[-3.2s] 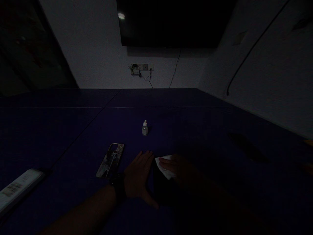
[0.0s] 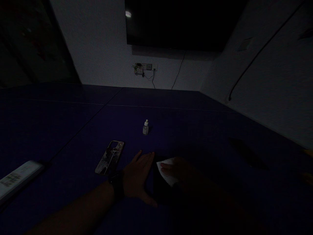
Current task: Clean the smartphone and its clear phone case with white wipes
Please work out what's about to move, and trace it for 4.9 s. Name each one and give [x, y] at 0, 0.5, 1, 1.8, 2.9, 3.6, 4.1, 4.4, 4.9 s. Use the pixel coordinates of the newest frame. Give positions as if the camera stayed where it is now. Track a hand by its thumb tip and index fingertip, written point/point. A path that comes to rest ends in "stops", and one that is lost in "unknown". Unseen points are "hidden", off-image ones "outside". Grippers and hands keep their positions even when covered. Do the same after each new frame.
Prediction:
white wipe: [163, 173] [162, 181] [160, 176] [169, 185] [173, 178] [170, 176] [176, 181] [177, 181] [174, 198]

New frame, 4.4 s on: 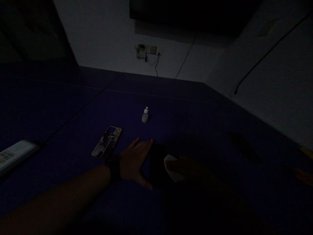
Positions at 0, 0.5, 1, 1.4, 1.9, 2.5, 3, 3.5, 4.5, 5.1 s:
white wipe: [173, 168] [168, 182] [173, 174] [175, 179] [163, 183] [161, 184] [158, 180] [162, 175] [162, 155] [162, 160]
left hand: [153, 192]/[156, 141] [153, 193]/[157, 142] [153, 192]/[157, 143] [153, 191]/[155, 145] [154, 193]/[154, 145] [153, 193]/[155, 145] [152, 191]/[157, 144] [155, 188]/[157, 143] [154, 193]/[158, 143] [154, 199]/[159, 145]
right hand: [178, 176]/[163, 168] [176, 186]/[161, 181] [178, 185]/[164, 176] [179, 187]/[163, 177] [177, 187]/[158, 180] [167, 184]/[152, 182] [167, 189]/[151, 181] [166, 183]/[153, 173] [169, 159]/[155, 152] [169, 167]/[155, 159]

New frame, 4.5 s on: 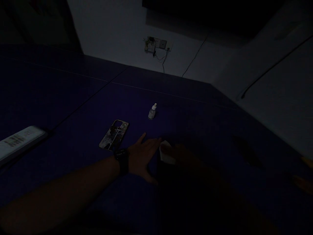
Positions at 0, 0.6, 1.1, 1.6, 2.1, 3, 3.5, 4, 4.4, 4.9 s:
white wipe: [167, 152] [166, 157] [171, 179] [173, 185] [170, 151] [178, 153] [169, 151] [178, 151] [171, 153] [172, 154]
left hand: [159, 187]/[165, 140] [159, 193]/[165, 142] [160, 194]/[167, 142] [160, 192]/[167, 142] [159, 193]/[166, 141] [160, 194]/[166, 142] [160, 194]/[165, 139] [161, 195]/[166, 141] [159, 192]/[166, 140] [157, 192]/[167, 142]
right hand: [173, 156]/[160, 149] [174, 164]/[160, 155] [172, 189]/[166, 178] [178, 191]/[163, 179] [177, 160]/[163, 150] [188, 159]/[170, 150] [178, 156]/[162, 148] [188, 156]/[172, 149] [181, 162]/[166, 152] [182, 164]/[167, 151]

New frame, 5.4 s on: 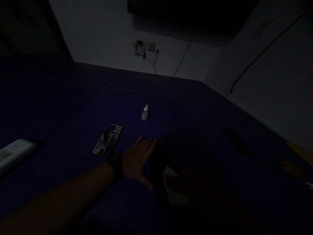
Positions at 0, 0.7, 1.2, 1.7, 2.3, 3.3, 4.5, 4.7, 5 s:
white wipe: [174, 187] [168, 182] [157, 151] [159, 171] [164, 178] [165, 151] [166, 148] [167, 163] [168, 177]
right hand: [184, 191]/[165, 180] [179, 190]/[161, 179] [164, 160]/[149, 150] [166, 179]/[152, 169] [172, 185]/[157, 172] [173, 162]/[160, 150] [174, 162]/[162, 146] [177, 178]/[162, 158] [178, 194]/[164, 170]

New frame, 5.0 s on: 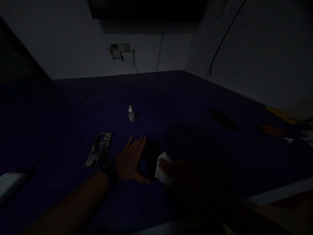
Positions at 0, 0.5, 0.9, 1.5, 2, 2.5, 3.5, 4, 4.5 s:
white wipe: [164, 168] [158, 139] [149, 141] [171, 168] [187, 164] [193, 165] [190, 146] [154, 156] [162, 160]
black smartphone: [156, 160] [156, 160] [156, 160] [156, 160] [156, 160] [154, 160] [157, 167] [153, 167] [153, 168]
left hand: [151, 184]/[147, 138] [150, 185]/[145, 137] [151, 184]/[144, 136] [150, 185]/[147, 137] [162, 173]/[148, 137] [159, 154]/[165, 142] [162, 194]/[162, 158] [160, 187]/[157, 149] [160, 188]/[157, 150]
right hand: [176, 182]/[159, 164] [164, 141]/[155, 139] [154, 142]/[145, 143] [179, 177]/[166, 174] [192, 163]/[180, 159] [199, 164]/[188, 159] [198, 152]/[193, 150] [171, 167]/[154, 162] [172, 164]/[154, 159]

